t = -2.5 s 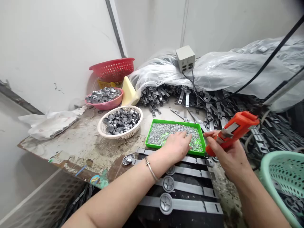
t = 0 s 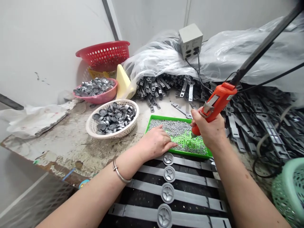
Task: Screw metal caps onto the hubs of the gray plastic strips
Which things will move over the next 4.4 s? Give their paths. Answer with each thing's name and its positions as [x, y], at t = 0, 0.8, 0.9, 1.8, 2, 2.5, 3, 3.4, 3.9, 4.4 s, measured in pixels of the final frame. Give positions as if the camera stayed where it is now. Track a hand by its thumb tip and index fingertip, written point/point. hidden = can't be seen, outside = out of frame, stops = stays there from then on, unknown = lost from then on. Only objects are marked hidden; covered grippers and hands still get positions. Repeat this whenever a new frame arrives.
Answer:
orange electric screwdriver: [214, 106] [210, 108] [209, 108] [225, 106] [223, 108] [216, 111] [216, 111] [225, 107] [190, 121] [186, 126]
left hand: [177, 145]/[171, 147] [164, 158]/[166, 150] [163, 159]/[165, 151] [174, 182]/[174, 165] [181, 189]/[176, 164] [186, 190]/[176, 160] [185, 192]/[173, 160] [185, 192]/[173, 160] [190, 200]/[174, 162] [188, 197]/[174, 162]
right hand: [191, 110]/[197, 114] [188, 112]/[195, 115] [188, 112]/[194, 115] [199, 109]/[206, 113] [198, 112]/[204, 116] [195, 115]/[198, 119] [194, 115]/[198, 119] [200, 110]/[205, 115] [162, 128]/[170, 129] [160, 134]/[168, 133]

